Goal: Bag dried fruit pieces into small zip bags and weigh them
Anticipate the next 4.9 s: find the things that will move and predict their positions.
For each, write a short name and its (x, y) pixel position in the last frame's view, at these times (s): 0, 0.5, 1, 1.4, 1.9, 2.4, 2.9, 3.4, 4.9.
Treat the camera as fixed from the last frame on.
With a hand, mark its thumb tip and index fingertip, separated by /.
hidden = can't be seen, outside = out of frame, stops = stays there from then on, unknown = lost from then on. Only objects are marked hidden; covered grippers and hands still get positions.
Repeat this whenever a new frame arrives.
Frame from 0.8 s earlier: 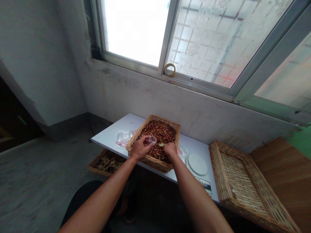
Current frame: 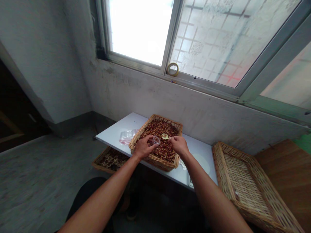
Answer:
small pale green plastic spoon: (167, 137) (162, 138) (168, 156) stops
small clear zip bag: (155, 141) (155, 141) (156, 142) (160, 143) (201, 157) (242, 194) stops
left hand: (158, 145)/(155, 138) (158, 144)/(155, 138) (158, 146)/(156, 139) (157, 150)/(158, 143) (158, 149)/(159, 145) stops
right hand: (169, 138)/(168, 143) (164, 140)/(166, 143) (160, 144)/(162, 141) (163, 142)/(162, 143) (201, 154)/(201, 154) (214, 149)/(212, 152) (211, 157)/(210, 159) (193, 162)/(196, 158) (177, 175)/(181, 165)

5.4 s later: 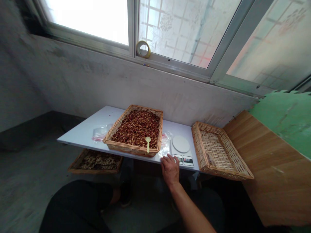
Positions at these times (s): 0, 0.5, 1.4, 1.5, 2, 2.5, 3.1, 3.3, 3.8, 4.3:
small clear zip bag: (165, 152) (170, 155) (173, 160) (172, 162) (163, 175) (162, 172) (162, 172) (160, 169) (161, 173) (158, 175)
right hand: (163, 162)/(160, 159) (171, 154)/(169, 154) (184, 158)/(184, 158) (182, 162)/(182, 163) (178, 169)/(175, 166) (168, 172)/(166, 171) (166, 173)/(163, 173) (164, 176)/(159, 172) (166, 174)/(163, 172) (164, 174)/(162, 175)

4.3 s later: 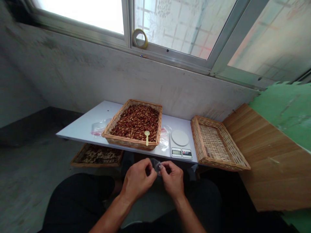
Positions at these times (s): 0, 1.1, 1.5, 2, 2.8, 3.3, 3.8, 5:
small pale green plastic spoon: (147, 137) (147, 137) (147, 137) (147, 137) (146, 137) (147, 126) (150, 122) hidden
small clear zip bag: (157, 166) (147, 168) (142, 157) (128, 123) stops
left hand: (151, 169)/(151, 172) (150, 172)/(153, 161) (142, 160)/(142, 149) (131, 124)/(129, 118) (131, 125)/(128, 119) stops
right hand: (162, 165)/(160, 166) (152, 174)/(149, 172) (153, 158)/(149, 154) (153, 145)/(147, 136) (142, 139)/(147, 140) (152, 129)/(153, 133) (152, 126)/(152, 128) unknown

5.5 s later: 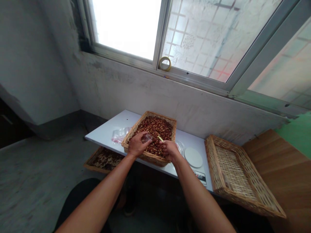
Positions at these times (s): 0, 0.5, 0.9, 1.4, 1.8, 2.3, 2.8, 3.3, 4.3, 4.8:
small pale green plastic spoon: (160, 138) (157, 138) (152, 136) (161, 143) (159, 141) (159, 133) (159, 136) (160, 140) (163, 149) (163, 149)
small clear zip bag: (147, 138) (148, 138) (148, 138) (144, 134) (144, 134) (146, 137) (146, 137) (148, 139) (190, 154) (190, 157)
right hand: (161, 142)/(160, 142) (162, 141)/(159, 145) (158, 140)/(158, 143) (167, 147)/(164, 150) (158, 144)/(157, 145) (165, 138)/(160, 140) (164, 142)/(162, 144) (150, 140)/(151, 136) (193, 149)/(192, 148) (209, 144)/(207, 144)

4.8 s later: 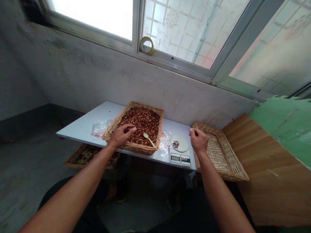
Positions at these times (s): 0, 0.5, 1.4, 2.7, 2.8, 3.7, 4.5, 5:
small clear zip bag: (175, 144) (175, 144) (170, 141) (184, 141) (184, 143) (179, 144) (187, 141) (215, 159)
right hand: (192, 129)/(190, 130) (189, 138)/(187, 135) (170, 147)/(169, 139) (190, 136)/(188, 138) (189, 137)/(188, 138) (185, 155)/(180, 148) (190, 141)/(189, 141) (215, 156)/(215, 153)

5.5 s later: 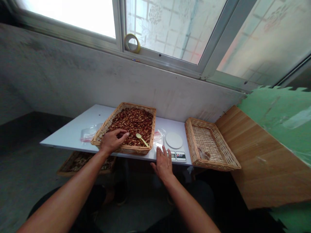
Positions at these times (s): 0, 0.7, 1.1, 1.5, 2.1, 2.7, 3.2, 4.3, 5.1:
small clear zip bag: (159, 145) (162, 164) (158, 171) (151, 179) (149, 181) (149, 192) (148, 188) (143, 188) (140, 193)
left hand: (128, 134)/(126, 133) (140, 150)/(140, 150) (153, 171)/(153, 175) (154, 181)/(146, 188) (149, 187)/(146, 194) (148, 193)/(145, 204) (144, 188)/(146, 185) (146, 198)/(151, 175) (143, 199)/(149, 181)
right hand: (152, 164)/(154, 148) (171, 163)/(170, 163) (166, 178)/(164, 177) (169, 178)/(169, 175) (153, 187)/(152, 189) (153, 190)/(151, 194) (153, 190)/(152, 191) (147, 184)/(147, 185) (145, 196)/(145, 200)

